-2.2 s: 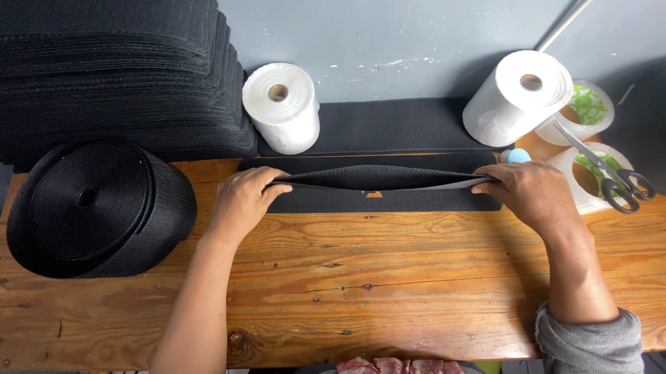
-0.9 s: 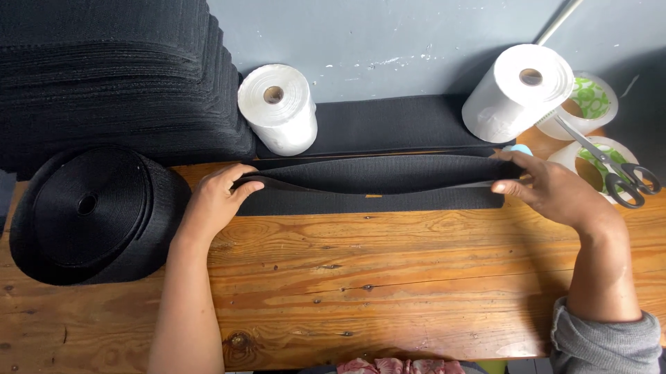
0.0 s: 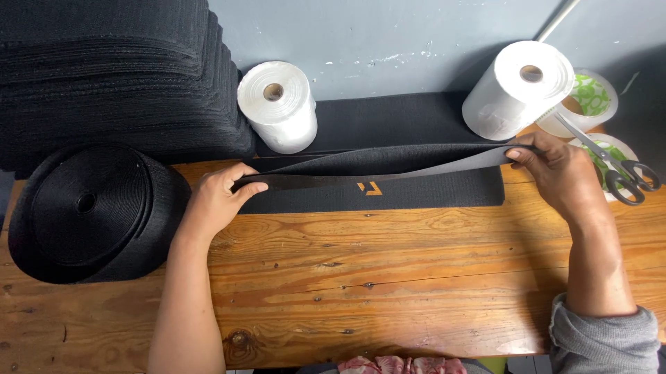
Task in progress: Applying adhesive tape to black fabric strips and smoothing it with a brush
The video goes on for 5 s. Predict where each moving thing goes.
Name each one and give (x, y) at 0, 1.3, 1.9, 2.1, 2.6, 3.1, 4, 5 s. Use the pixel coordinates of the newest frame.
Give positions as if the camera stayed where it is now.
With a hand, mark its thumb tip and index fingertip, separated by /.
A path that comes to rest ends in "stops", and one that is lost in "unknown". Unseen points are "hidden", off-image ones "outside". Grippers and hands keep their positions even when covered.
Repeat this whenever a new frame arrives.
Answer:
black layered fabric strip: (380, 166) (386, 175) (376, 192) (375, 190) (375, 185) (381, 181) stops
left hand: (264, 186)/(255, 178) (310, 196)/(300, 180) (317, 198)/(316, 185) (320, 201)/(318, 189) (315, 200)/(302, 180) (320, 201)/(306, 184) (305, 206)/(303, 163) (315, 216)/(301, 166)
right hand: (512, 153)/(516, 158) (471, 177)/(476, 154) (432, 193)/(431, 181) (436, 186)/(437, 179) (444, 193)/(450, 170) (455, 180)/(462, 170) (467, 204)/(469, 154) (465, 218)/(459, 155)

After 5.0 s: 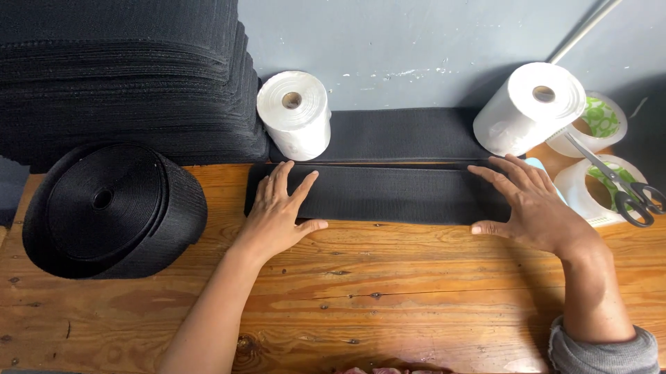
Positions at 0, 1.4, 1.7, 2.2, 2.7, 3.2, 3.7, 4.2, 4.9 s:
black layered fabric strip: (395, 194) (400, 193) (396, 192) (399, 195) (391, 197) (388, 196) (388, 194) (390, 185) (404, 141)
larger white plastic roll: (530, 108) (542, 124) (471, 231) (459, 298) stops
smaller white plastic roll: (295, 115) (295, 115) (295, 115) (295, 115) (295, 115) (296, 116) (299, 114) (294, 144) (302, 246)
left hand: (326, 223)/(314, 173) (334, 223)/(321, 172) (333, 222)/(320, 171) (333, 219)/(322, 172) (324, 196)/(301, 150) (336, 150)/(286, 105) (330, 125)/(298, 106) (313, 184)/(272, 146) (303, 293)/(288, 253)
right hand: (476, 232)/(471, 170) (548, 171)/(583, 123) (501, 282)/(482, 226) (536, 333)/(471, 301) (461, 241)/(450, 195) (456, 237)/(446, 197) (454, 230)/(448, 203) (461, 213)/(452, 202) (472, 174)/(464, 164)

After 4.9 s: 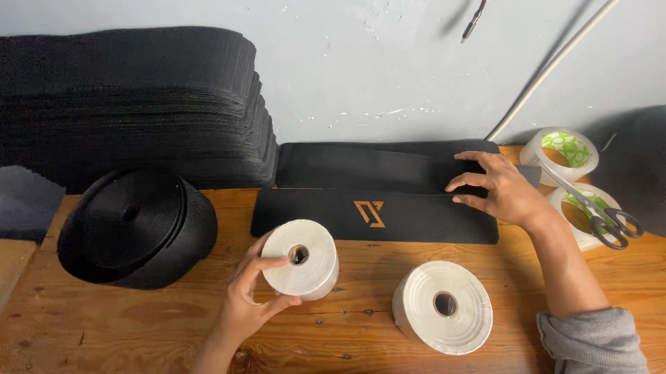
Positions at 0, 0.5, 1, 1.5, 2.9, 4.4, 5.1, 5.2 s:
black layered fabric strip: (395, 169) (385, 166) stops
larger white plastic roll: (442, 306) (442, 306) (442, 306) (442, 306) (456, 260) (489, 142) stops
smaller white plastic roll: (301, 261) (298, 262) (298, 262) (298, 262) (298, 262) (303, 259) (317, 152) (314, 148)
left hand: (299, 299)/(286, 261) (296, 196)/(307, 176) (310, 207)/(309, 181) (309, 205)/(309, 183) (308, 205)/(309, 182) (305, 201)/(300, 182) (299, 203)/(294, 188) (298, 204)/(294, 188)
right hand: (458, 199)/(450, 190) (439, 185)/(435, 175) (442, 185)/(445, 164) (440, 186)/(447, 159) (468, 308)/(468, 261) (310, 309)/(291, 255) (307, 186)/(310, 144) (303, 176)/(306, 137)

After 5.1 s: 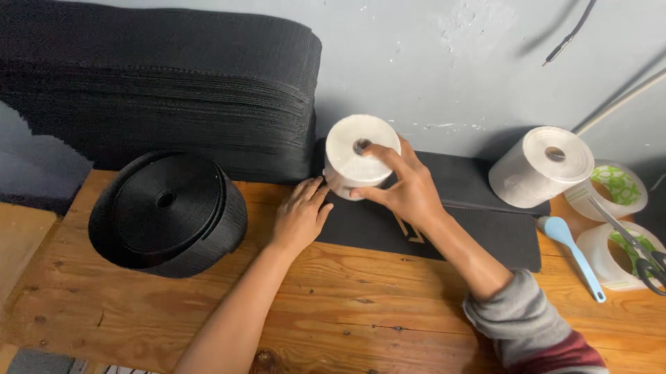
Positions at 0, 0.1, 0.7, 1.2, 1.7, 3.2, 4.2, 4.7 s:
smaller white plastic roll: (360, 156) (355, 151) (341, 148) stops
black adhesive sheet with logo cutout: (406, 229) (406, 229) (406, 229) (406, 229) (411, 225) (402, 242) (405, 244) (451, 241)
roll of black fabric tape: (168, 213) (168, 213) (168, 213) (168, 213) (168, 213) (163, 218) (182, 216) (217, 222)
left hand: (331, 205)/(327, 188) (330, 206)/(327, 189) (327, 207)/(327, 189) (327, 208)/(328, 191) (329, 211)/(326, 191) (230, 225)/(236, 204) (272, 237)/(272, 228) (428, 238)/(415, 229)
right hand: (353, 191)/(363, 149) (347, 180)/(356, 141) (341, 172)/(364, 136) (422, 249)/(415, 223) (478, 238)/(480, 217) (471, 268)/(476, 235) (475, 260)/(489, 233) (487, 244)/(498, 240)

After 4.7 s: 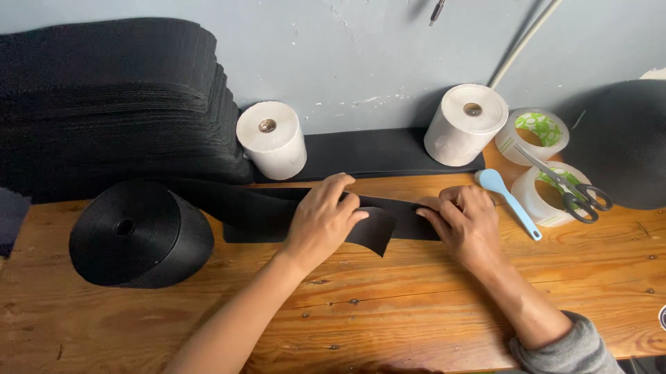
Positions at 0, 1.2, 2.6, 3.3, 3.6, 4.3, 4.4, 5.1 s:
black adhesive sheet with logo cutout: (390, 211) (332, 219) (386, 203) (356, 211) (359, 201) (357, 197) (353, 195) (386, 200)
roll of black fabric tape: (139, 234) (157, 233) (161, 229) (154, 238) (159, 238) (156, 240) stops
left hand: (365, 212)/(351, 205) (428, 218)/(408, 213) (444, 336)/(424, 324) (426, 230)/(412, 228) (442, 218)/(426, 217) (441, 214)/(428, 212) (439, 211)/(421, 205) (377, 205)/(359, 201)
right hand: (421, 207)/(429, 201) (453, 211)/(444, 203) (504, 199)/(491, 190) (473, 204)/(476, 154) (493, 196)/(496, 190) (459, 219)/(469, 195) (462, 219)/(472, 201) (464, 229)/(467, 201)

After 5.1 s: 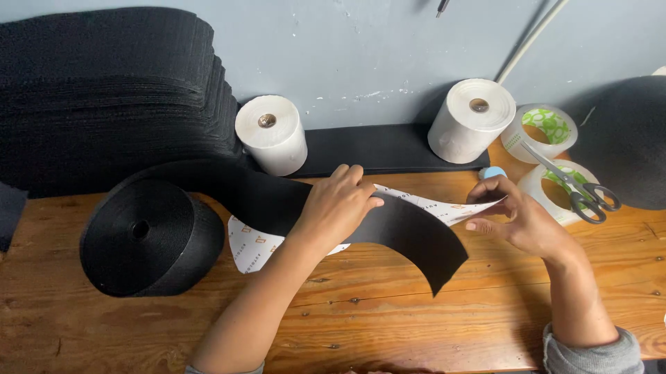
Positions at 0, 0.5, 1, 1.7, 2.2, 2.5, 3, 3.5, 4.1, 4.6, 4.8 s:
black adhesive sheet with logo cutout: (390, 196) (383, 174) (386, 174) (366, 187) (355, 178) (358, 178) (357, 172) (360, 173) stops
roll of black fabric tape: (151, 237) (154, 236) (156, 237) (136, 235) (117, 225) stops
left hand: (381, 202)/(363, 198) (394, 178)/(367, 188) (377, 188)/(362, 177) (244, 192)/(236, 179) (226, 188)/(221, 178) (224, 184)/(216, 174) (220, 181)/(215, 178) (220, 181)/(216, 180) (217, 182)/(219, 181) (220, 186)/(220, 186) (219, 186)/(218, 186)
right hand: (470, 227)/(474, 199) (476, 235)/(488, 169) (481, 200)/(491, 191) (489, 207)/(490, 195) (482, 208)/(491, 191) (480, 204)/(479, 187) (477, 197)/(475, 189) (481, 193)/(479, 189) (490, 187)/(491, 188) (493, 187)/(496, 192) (494, 186)/(494, 186)

